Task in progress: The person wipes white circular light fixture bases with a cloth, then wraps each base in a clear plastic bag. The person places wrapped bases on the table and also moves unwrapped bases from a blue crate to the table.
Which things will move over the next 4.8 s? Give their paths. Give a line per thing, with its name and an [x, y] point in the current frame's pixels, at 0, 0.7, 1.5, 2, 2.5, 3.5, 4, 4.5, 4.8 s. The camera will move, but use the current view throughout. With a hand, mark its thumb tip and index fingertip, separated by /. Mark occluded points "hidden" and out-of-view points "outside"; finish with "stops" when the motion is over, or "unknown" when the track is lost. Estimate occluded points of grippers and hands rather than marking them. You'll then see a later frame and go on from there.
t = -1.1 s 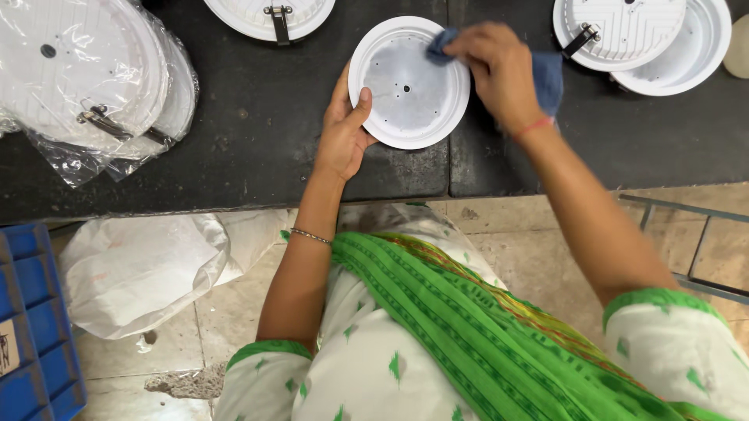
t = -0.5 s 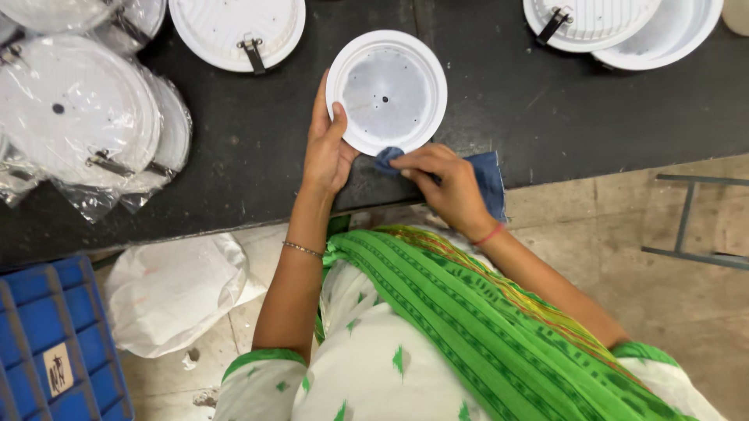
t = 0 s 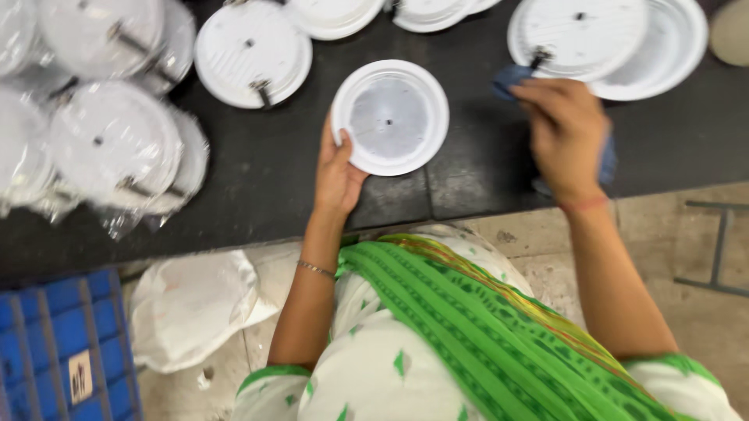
white round light fixture base: [390, 118] [484, 121] [451, 132] [427, 139] [402, 143] [423, 128] stops
blue cloth: [602, 154] [557, 121] stops
clear plastic bag: hidden hidden hidden hidden hidden hidden outside outside [674, 176]
left hand: [345, 131]/[339, 102] [448, 183]/[494, 175] [444, 207]/[468, 197] [432, 215]/[452, 199] [420, 217]/[439, 202] [292, 161]/[267, 140] [334, 141]/[306, 118] [475, 111]/[458, 75] [646, 185]/[644, 84]
right hand: [527, 99]/[521, 92] [534, 108]/[499, 110] [507, 121]/[476, 124] [490, 127]/[458, 128] [470, 126]/[441, 129] [654, 103]/[635, 96] outside outside [666, 132]/[644, 125]

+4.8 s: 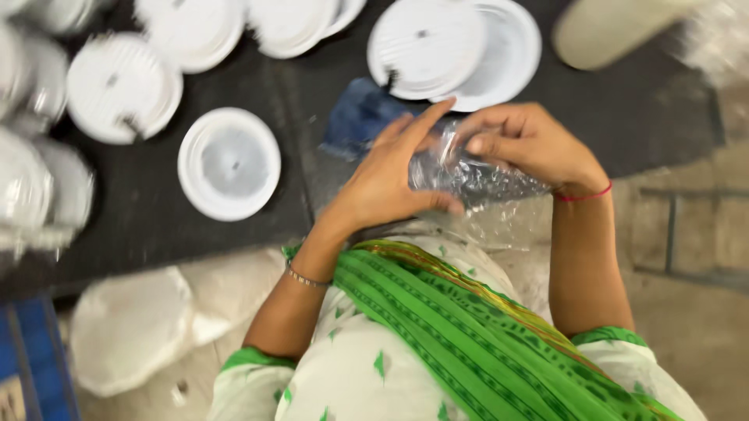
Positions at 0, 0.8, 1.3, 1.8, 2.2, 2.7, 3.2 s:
white round light fixture base: [229, 164] [229, 164] [229, 164] [229, 164] [229, 164] [235, 105] [348, 165]
clear plastic bag: [482, 187] [318, 207] [217, 339] [184, 371] [172, 332] [125, 333] [198, 239]
left hand: [450, 199]/[436, 104] [222, 271]/[213, 270] [206, 379]/[146, 374] [239, 378]/[175, 365] [154, 393]/[158, 383] [158, 318]/[123, 272] [299, 220]/[269, 155]
right hand: [476, 145]/[464, 138] [361, 97]/[367, 100] [214, 254]/[231, 237] [173, 312]/[188, 301] [200, 252]/[216, 238] [291, 109]/[288, 90] [412, 134]/[393, 134]

